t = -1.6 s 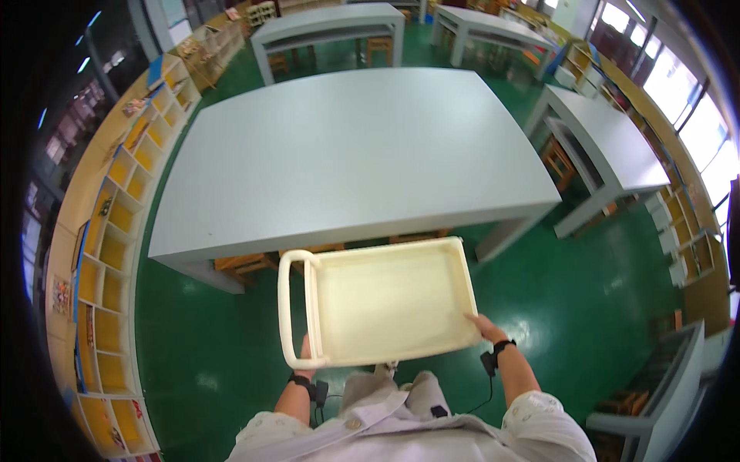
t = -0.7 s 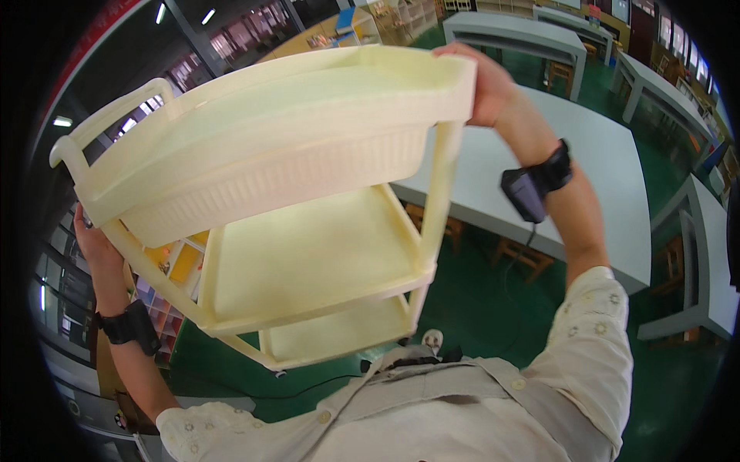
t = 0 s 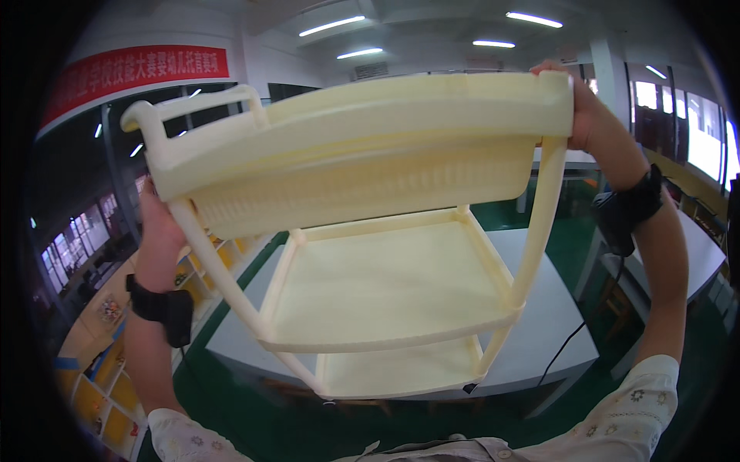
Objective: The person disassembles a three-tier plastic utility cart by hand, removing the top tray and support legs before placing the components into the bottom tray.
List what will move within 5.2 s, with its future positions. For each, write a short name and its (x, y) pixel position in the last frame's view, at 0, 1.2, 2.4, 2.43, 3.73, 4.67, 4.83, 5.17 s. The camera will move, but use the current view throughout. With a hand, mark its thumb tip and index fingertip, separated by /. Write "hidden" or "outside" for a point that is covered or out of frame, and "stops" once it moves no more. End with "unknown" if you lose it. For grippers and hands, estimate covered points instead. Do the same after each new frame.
cream wheeled cart frame with shelves: (387, 283) (437, 240) (413, 245) (413, 246) (420, 246) (437, 250) (434, 246) (448, 241)
large cream cart tray: (370, 115) (419, 145) (465, 132) (468, 132) (432, 146) (459, 144) (459, 140) (461, 137)
cream plastic drawer bin: (364, 185) (421, 180) (287, 350) (287, 352) (295, 349) stops
cream U-shaped cart handle: (191, 104) (343, 128) hidden hidden (329, 111) (347, 100) (338, 112) (327, 120)
left hand: (168, 180)/(183, 169) (407, 157)/(406, 163) (265, 342)/(268, 350) (268, 344)/(272, 351) (316, 110)/(328, 87) (334, 83)/(340, 79) (312, 104)/(308, 101) (291, 127)/(289, 124)
right hand: (528, 74)/(520, 87) (500, 127)/(502, 129) (473, 158)/(502, 139) (474, 159)/(502, 143) (515, 134)/(514, 95) (389, 159)/(414, 168) (405, 155)/(426, 164) (484, 140)/(488, 145)

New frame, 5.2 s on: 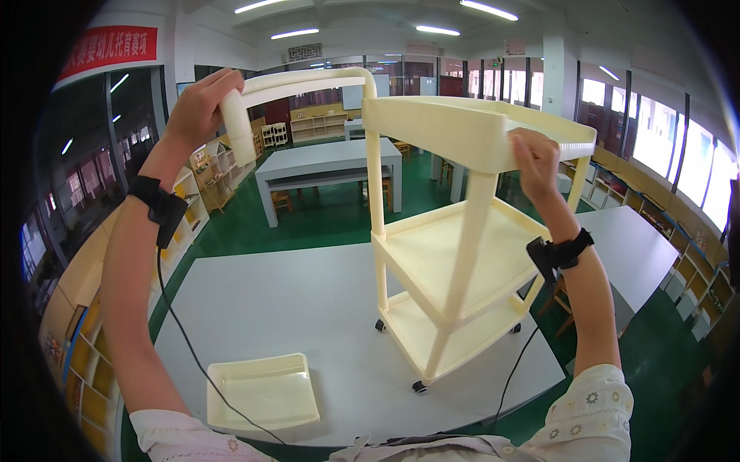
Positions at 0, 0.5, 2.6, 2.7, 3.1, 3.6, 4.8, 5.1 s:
cream wheeled cart frame with shelves: (457, 260) (445, 235) hidden (419, 268) (434, 279) (408, 278) (407, 273) (414, 273)
large cream cart tray: (480, 127) (472, 126) hidden (430, 117) (455, 123) (430, 120) (413, 126) (409, 122)
cream U-shaped cart handle: (295, 83) (268, 90) (262, 390) (298, 399) stops
left hand: (233, 95)/(231, 91) (170, 126)/(181, 110) (288, 365)/(273, 361) (321, 321)/(320, 311) (369, 153)/(402, 171) (302, 136)/(325, 192) (268, 142)/(296, 188) (257, 142)/(279, 169)
right hand: (515, 137)/(511, 142) (569, 113)/(552, 120) unknown

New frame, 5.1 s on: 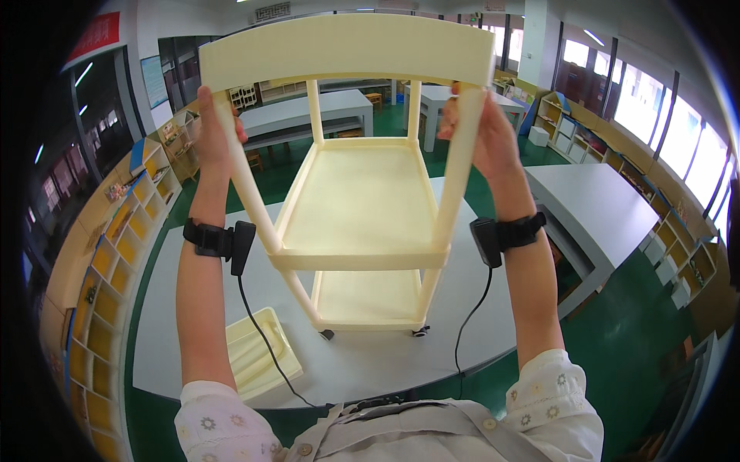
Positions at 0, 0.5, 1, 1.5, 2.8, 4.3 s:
cream wheeled cart frame with shelves: (364, 208) (339, 203) (347, 200) (344, 203) (423, 198) (368, 213)
large cream cart tray: (353, 49) (307, 57) (332, 47) (340, 54) (442, 54) (376, 38)
left hand: (201, 89)/(226, 115) (416, 32)/(397, 32) outside/(364, 3) (367, 22)/(346, 24) (411, 19)/(359, 37) outside
right hand: (487, 87)/(449, 99) (357, 122)/(363, 132) (335, 132)/(341, 136) (314, 139)/(325, 139) (334, 151)/(344, 164) (412, 162)/(417, 176)

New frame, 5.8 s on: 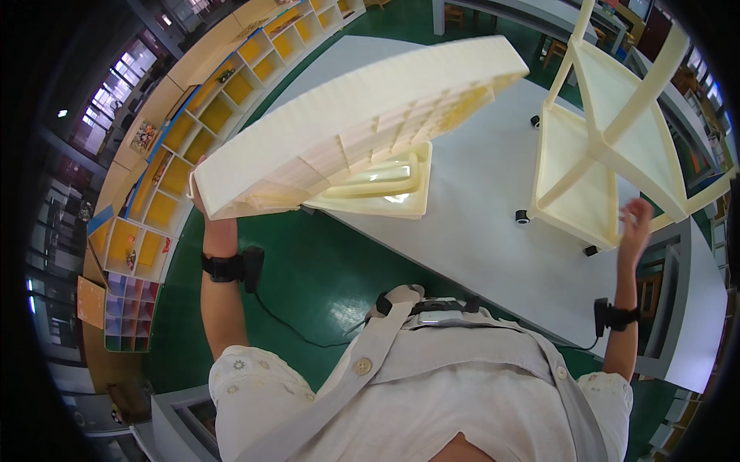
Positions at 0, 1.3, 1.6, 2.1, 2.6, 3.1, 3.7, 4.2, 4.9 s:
large cream cart tray: (358, 127) (448, 227) (439, 254) (421, 239) (417, 214) (429, 203) stops
cream plastic drawer bin: (376, 185) (376, 185) (376, 185) (376, 185) (376, 185) (376, 185) (376, 185) (343, 133) (329, 100)
cream U-shaped cart handle: (376, 182) (376, 182) (376, 182) (376, 182) (376, 182) (376, 182) (376, 182) (376, 182) (329, 100)
small round cream cap: hidden hidden hidden (377, 181) (374, 157) (384, 145) (394, 138) (391, 136) (389, 136)
left hand: (194, 167)/(205, 154) (308, 171)/(332, 154) (326, 202)/(350, 172) (305, 224)/(323, 177) (307, 200)/(320, 155) (330, 178)/(338, 164) (346, 208)/(348, 187) (342, 191)/(334, 189) (299, 160)/(296, 155)
right hand: (623, 210)/(630, 197) (585, 276)/(578, 265) (594, 327)/(569, 293) (568, 290)/(551, 273) (551, 265)/(536, 252) (535, 251)/(536, 234) (499, 264)/(514, 249) (499, 263)/(514, 249) (498, 256)/(509, 247)

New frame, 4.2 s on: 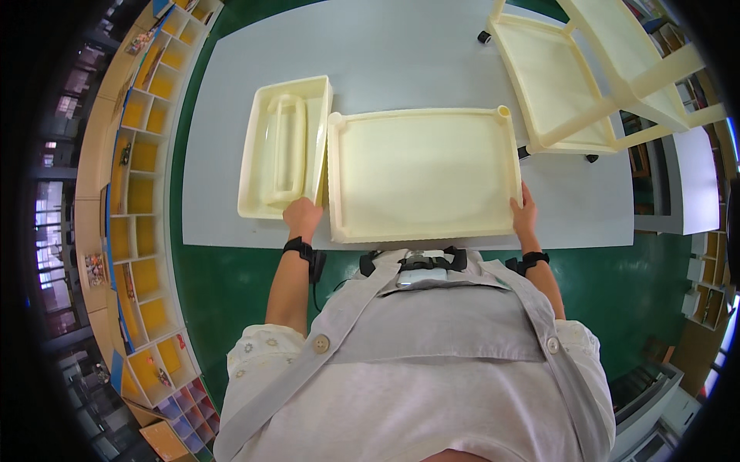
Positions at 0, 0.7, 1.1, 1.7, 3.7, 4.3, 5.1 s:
large cream cart tray: (423, 173) (422, 174) (443, 196) (443, 196) (428, 174) stops
cream plastic drawer bin: (284, 148) (255, 126) (419, 149) (418, 180) (430, 177) stops
cream U-shaped cart handle: (286, 150) (251, 125) (409, 139) (435, 170) stops
left hand: (319, 207)/(309, 210) (259, 209)/(251, 205) (353, 215)/(353, 204) (343, 240)/(329, 222) (340, 237)/(333, 214) (340, 236)/(330, 214) (338, 231)/(327, 223)
right hand: (512, 200)/(521, 180) (509, 194)/(514, 179) (534, 165)/(525, 155) (491, 197)/(493, 176) (435, 216)/(419, 209) (432, 214)/(416, 209) unknown

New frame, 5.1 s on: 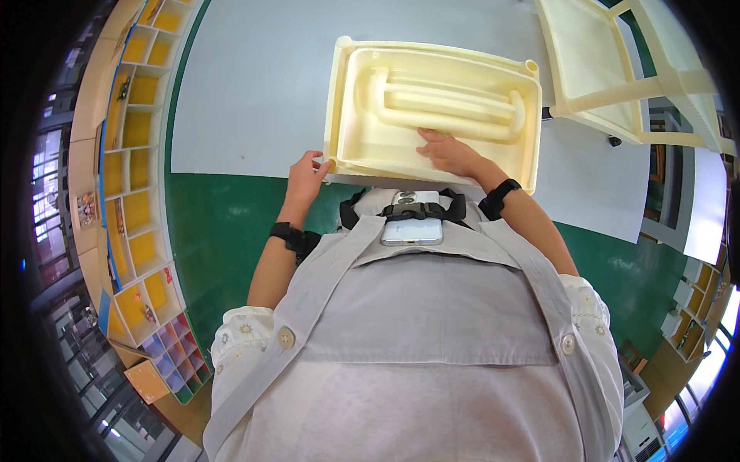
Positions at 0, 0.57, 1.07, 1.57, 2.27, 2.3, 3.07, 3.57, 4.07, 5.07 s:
large cream cart tray: (434, 118) (434, 119) (435, 120) (435, 117) (434, 118) (434, 118) (434, 119) (434, 119) (438, 120) (360, 98)
cream plastic drawer bin: (436, 118) (437, 122) (435, 121) (436, 119) (437, 120) (437, 120) (437, 120) (436, 119) (441, 120) (359, 100)
cream U-shaped cart handle: (447, 111) (447, 111) (447, 111) (447, 111) (447, 111) (447, 111) (447, 111) (447, 111) (447, 111) (358, 92)
small round cream cap: (321, 162) (436, 129) (436, 129) (436, 129) (436, 129) (436, 129) (436, 129) (436, 129) (436, 129) (364, 110)
left hand: (328, 162)/(319, 154) (342, 54)/(345, 43) (336, 51)/(340, 50) (339, 52)/(345, 41) (341, 56)/(339, 42) (341, 56)/(339, 42) (340, 57)/(337, 43) (341, 56)/(338, 44) (369, 51)/(364, 51) (302, 150)/(282, 152)

